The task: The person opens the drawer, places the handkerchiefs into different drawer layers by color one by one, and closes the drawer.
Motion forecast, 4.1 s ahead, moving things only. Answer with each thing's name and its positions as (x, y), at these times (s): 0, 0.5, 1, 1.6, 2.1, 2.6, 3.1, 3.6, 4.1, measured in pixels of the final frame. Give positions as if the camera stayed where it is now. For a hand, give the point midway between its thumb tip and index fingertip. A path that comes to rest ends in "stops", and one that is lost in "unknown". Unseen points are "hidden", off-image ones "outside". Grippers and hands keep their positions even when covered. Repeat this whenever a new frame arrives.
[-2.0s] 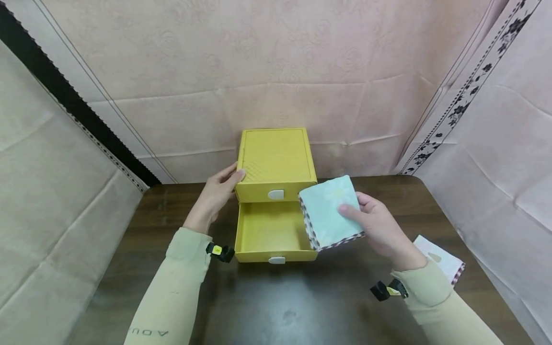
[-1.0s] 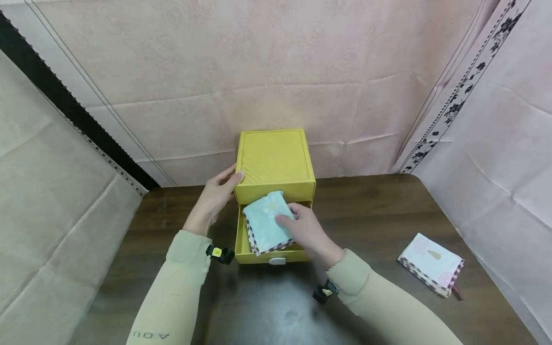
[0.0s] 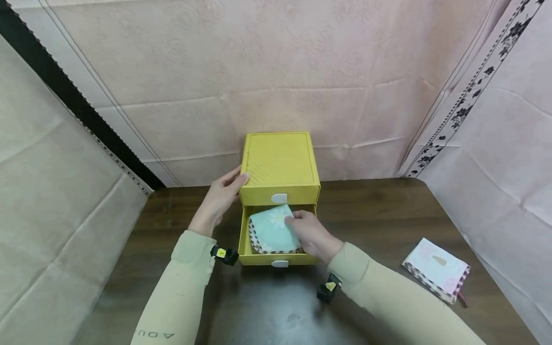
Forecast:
right hand: (284, 217) (292, 220) (292, 212) (291, 218) (290, 215) (288, 219) (279, 241) (273, 268) (273, 272)

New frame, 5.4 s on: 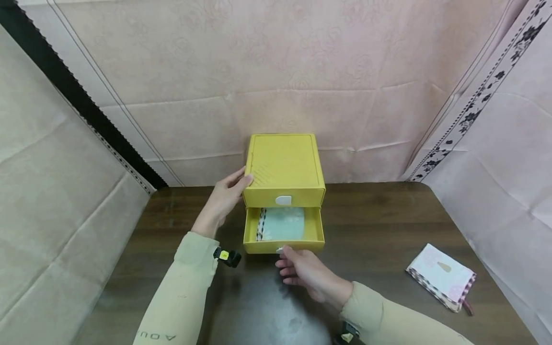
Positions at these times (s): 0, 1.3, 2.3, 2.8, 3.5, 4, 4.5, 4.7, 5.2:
yellow drawer with white handle: (284, 235) (284, 215) stops
yellow drawer with white handle: hidden (281, 229) (281, 229) (282, 228) (283, 227) (283, 231) (283, 234) (284, 236) (284, 240)
right hand: (279, 253) (279, 219) (284, 231) (283, 233) (281, 234) (281, 241) (281, 247) (282, 250) (282, 258)

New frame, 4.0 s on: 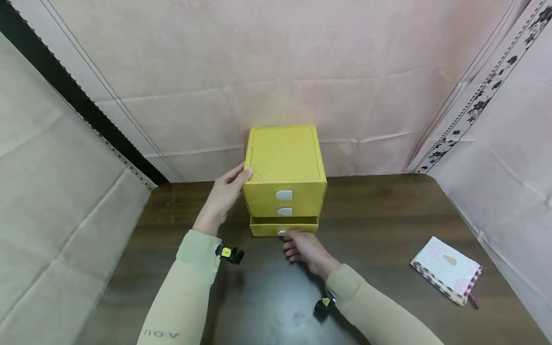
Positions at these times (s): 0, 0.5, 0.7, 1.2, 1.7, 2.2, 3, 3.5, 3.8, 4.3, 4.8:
yellow drawer with white handle: (284, 227) (284, 230) (285, 232) (285, 236) (285, 242) (286, 248) stops
right hand: (282, 236) (283, 243) (283, 246) (283, 254) (283, 267) (285, 277) (284, 287) (289, 293) (295, 288) (316, 260) (352, 240)

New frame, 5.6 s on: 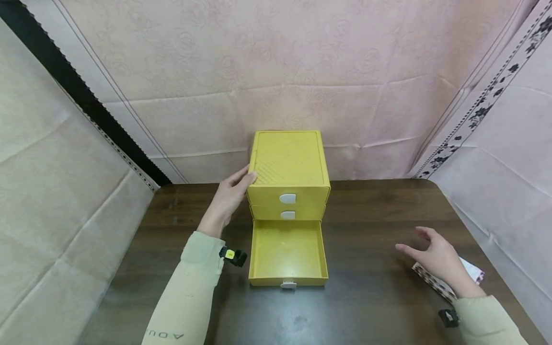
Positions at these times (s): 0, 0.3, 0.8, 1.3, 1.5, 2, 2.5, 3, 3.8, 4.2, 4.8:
pale pink handkerchief with checkered edge: (445, 281) (445, 281) (445, 275) (442, 277) (437, 278) (432, 278) (424, 280) (407, 264) (349, 242) (308, 243) (286, 248)
right hand: (406, 236) (420, 239) (438, 245) (440, 254) (436, 257) (429, 260) (423, 265) (411, 252) (354, 232) (312, 230) (290, 239)

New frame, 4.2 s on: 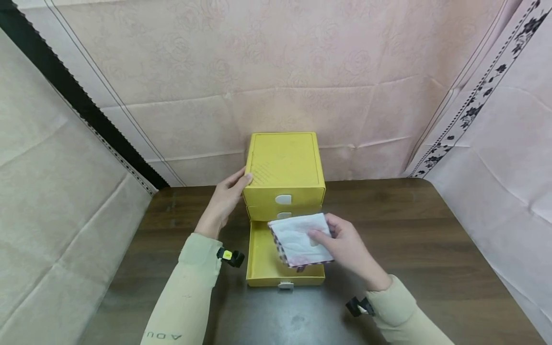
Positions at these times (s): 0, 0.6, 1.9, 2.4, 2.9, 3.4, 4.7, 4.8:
pale pink handkerchief with checkered edge: (301, 241) (281, 248) stops
right hand: (307, 230) (286, 239) (291, 233) (287, 233) (288, 248) (275, 284) (283, 283) (283, 278)

